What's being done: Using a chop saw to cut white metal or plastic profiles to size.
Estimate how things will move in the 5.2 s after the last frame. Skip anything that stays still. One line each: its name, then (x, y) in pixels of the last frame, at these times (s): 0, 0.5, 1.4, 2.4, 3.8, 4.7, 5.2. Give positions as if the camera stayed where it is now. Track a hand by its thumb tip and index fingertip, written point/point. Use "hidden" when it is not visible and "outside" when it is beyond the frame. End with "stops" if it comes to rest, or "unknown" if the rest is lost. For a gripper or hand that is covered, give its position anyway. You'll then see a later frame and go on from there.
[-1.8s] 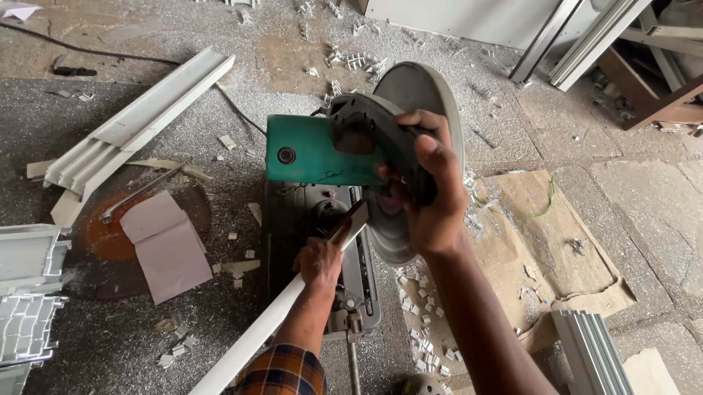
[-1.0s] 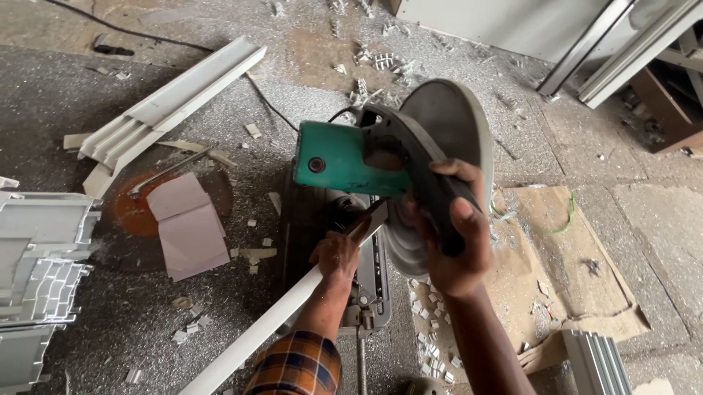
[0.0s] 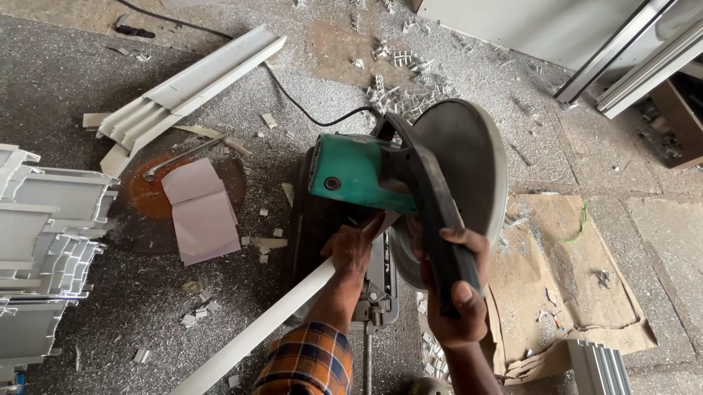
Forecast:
green chop saw: (395, 187) (391, 192) (427, 108) (578, 144) stops
white ribbed profile: (291, 302) (288, 306) (301, 283) outside (205, 166) (321, 323) (388, 231)
left hand: (355, 240)/(378, 209) (355, 240)/(377, 208) (360, 238)/(374, 206) (415, 368)/(338, 235) (195, 173)/(146, 148) unknown
right hand: (462, 284)/(450, 229) (446, 311)/(442, 259) outside (484, 351)/(457, 261) (260, 216)/(280, 183) (392, 334)/(493, 150) (463, 192)/(569, 127)

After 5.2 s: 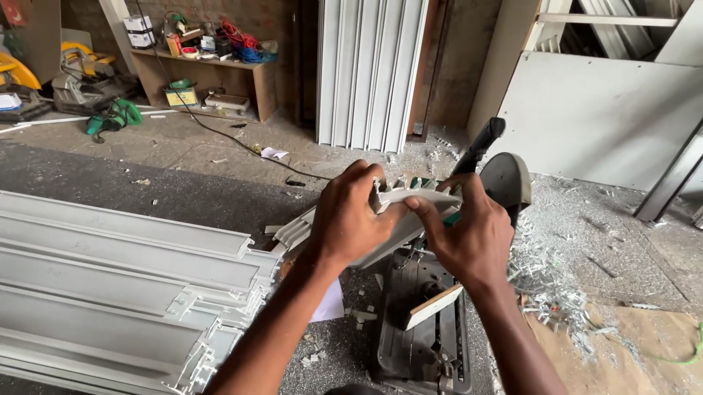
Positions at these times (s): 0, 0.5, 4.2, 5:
green chop saw: (492, 187) (492, 187) (448, 205) (448, 206)
white ribbed profile: (398, 222) (399, 229) (390, 345) (388, 348)
left hand: (406, 209)/(383, 192) (402, 214)/(380, 198) (435, 318)/(443, 294) (424, 319)/(443, 295)
right hand: (408, 204)/(445, 194) (412, 213)/(450, 207) (481, 129)/(473, 139) (479, 134)/(479, 150)

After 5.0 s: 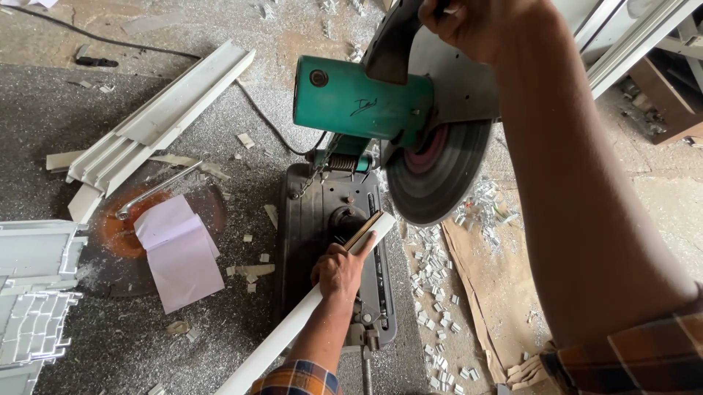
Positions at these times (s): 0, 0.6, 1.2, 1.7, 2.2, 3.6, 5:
green chop saw: (393, 110) (386, 133) (388, 137) (391, 137) (391, 138) (400, 140) (392, 154)
right hand: outside outside/(443, 31) outside/(443, 32) (514, 3)/(445, 35) (511, 6)/(444, 41) (501, 28)/(453, 41) (495, 116)/(451, 107)

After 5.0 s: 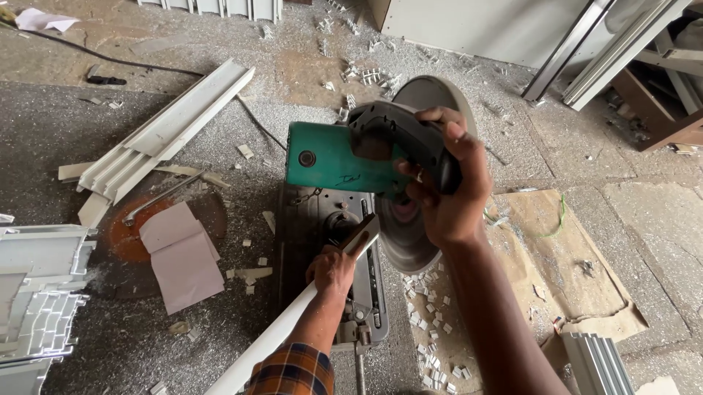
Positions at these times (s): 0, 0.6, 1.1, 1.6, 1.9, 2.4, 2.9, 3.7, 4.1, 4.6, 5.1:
green chop saw: (373, 162) (372, 170) (369, 182) (364, 191) (365, 196) (364, 204) (361, 215) (361, 215) (383, 142) (404, 132) (404, 132)
white ribbed profile: (294, 313) (294, 313) (291, 318) (288, 326) (290, 325) (285, 335) (278, 344) (282, 330) (292, 311) (317, 296) outside
left hand: (342, 262)/(363, 230) (343, 259)/(364, 229) (344, 260)/(365, 229) (345, 262)/(364, 230) (343, 261)/(364, 231) (345, 265)/(363, 233) (344, 267)/(366, 233) (345, 265)/(358, 233) (342, 263)/(358, 231) (352, 254)/(328, 221) outside/(394, 326)
right hand: (459, 129)/(425, 120) (455, 155)/(422, 138) (452, 209)/(423, 176) (443, 235)/(416, 197) (441, 248)/(418, 207) (433, 281)/(413, 233) (422, 322)/(409, 268) (416, 343)/(412, 296) (471, 31)/(428, 40) (497, 225)/(492, 207) (473, 384)/(436, 317)

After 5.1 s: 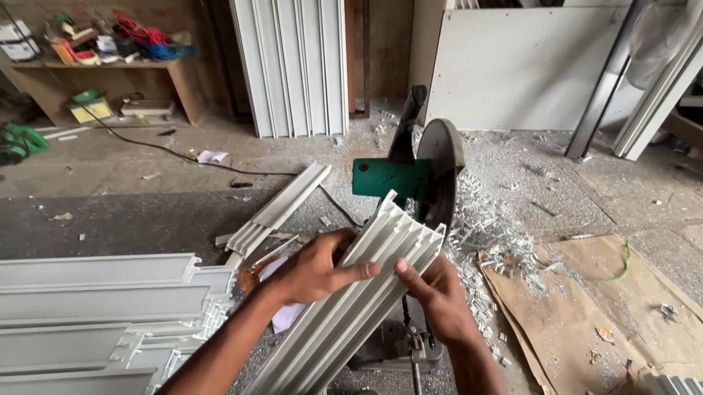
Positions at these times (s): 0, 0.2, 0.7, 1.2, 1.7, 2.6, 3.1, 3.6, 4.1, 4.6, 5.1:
white ribbed profile: (343, 302) (349, 312) (309, 354) outside outside hidden hidden hidden hidden hidden hidden
left hand: (378, 275)/(373, 255) (364, 283)/(346, 262) (324, 270)/(320, 284) (223, 365)/(210, 308) outside unknown
right hand: (400, 267)/(399, 259) (386, 269)/(390, 245) (370, 276)/(368, 255) (262, 275)/(272, 229) outside outside outside outside outside outside outside

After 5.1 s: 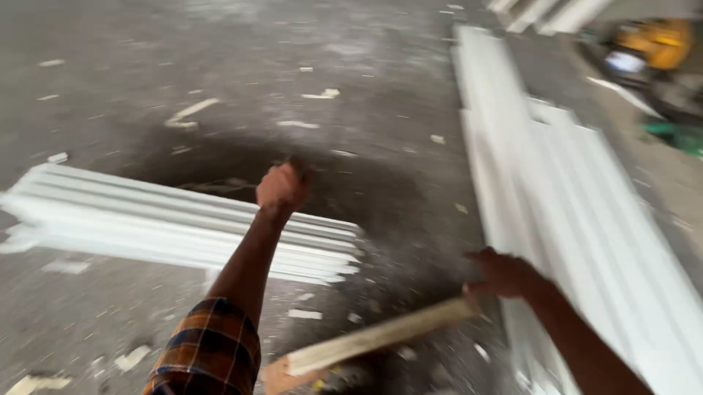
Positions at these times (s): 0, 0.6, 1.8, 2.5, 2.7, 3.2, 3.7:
left hand: (313, 170)/(290, 177) outside unknown

